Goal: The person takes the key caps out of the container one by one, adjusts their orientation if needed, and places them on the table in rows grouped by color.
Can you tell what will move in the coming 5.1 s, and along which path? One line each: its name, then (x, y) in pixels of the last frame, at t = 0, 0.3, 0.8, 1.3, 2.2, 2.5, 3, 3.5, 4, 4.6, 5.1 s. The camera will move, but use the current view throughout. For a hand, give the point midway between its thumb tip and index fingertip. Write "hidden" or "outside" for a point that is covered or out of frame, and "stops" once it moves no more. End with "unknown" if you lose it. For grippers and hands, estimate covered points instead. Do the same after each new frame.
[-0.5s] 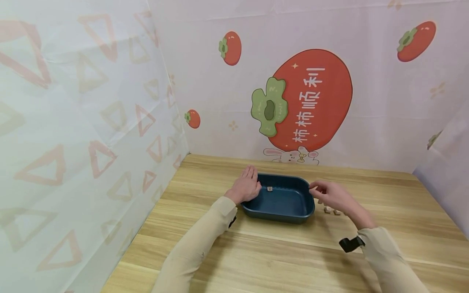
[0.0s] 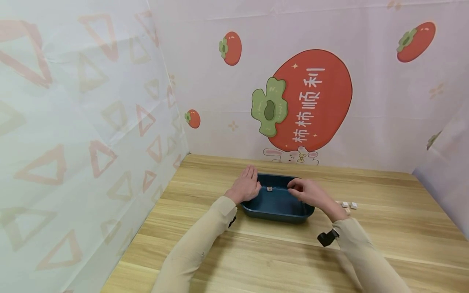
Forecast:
beige keycap: (270, 189) (270, 189) (270, 189) (270, 189) (270, 188) (270, 189) (271, 191) (271, 191) (272, 188) (277, 186) (284, 184)
right hand: (290, 191) (282, 189) (275, 191) (270, 191) (268, 190) (268, 191) (270, 192) (270, 194) (272, 191) (276, 190) (283, 188)

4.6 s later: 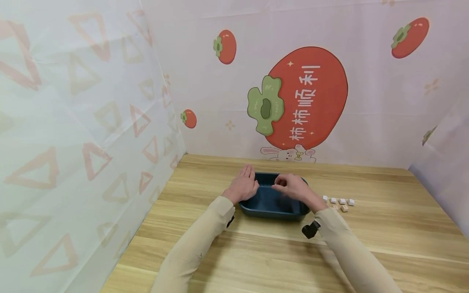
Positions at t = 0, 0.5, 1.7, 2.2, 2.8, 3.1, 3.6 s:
beige keycap: (274, 185) (281, 183) (311, 184) (327, 188) (342, 193) (349, 200) (352, 208)
right hand: (274, 188) (280, 186) (312, 186) (327, 190) (343, 195) (350, 202) (353, 211)

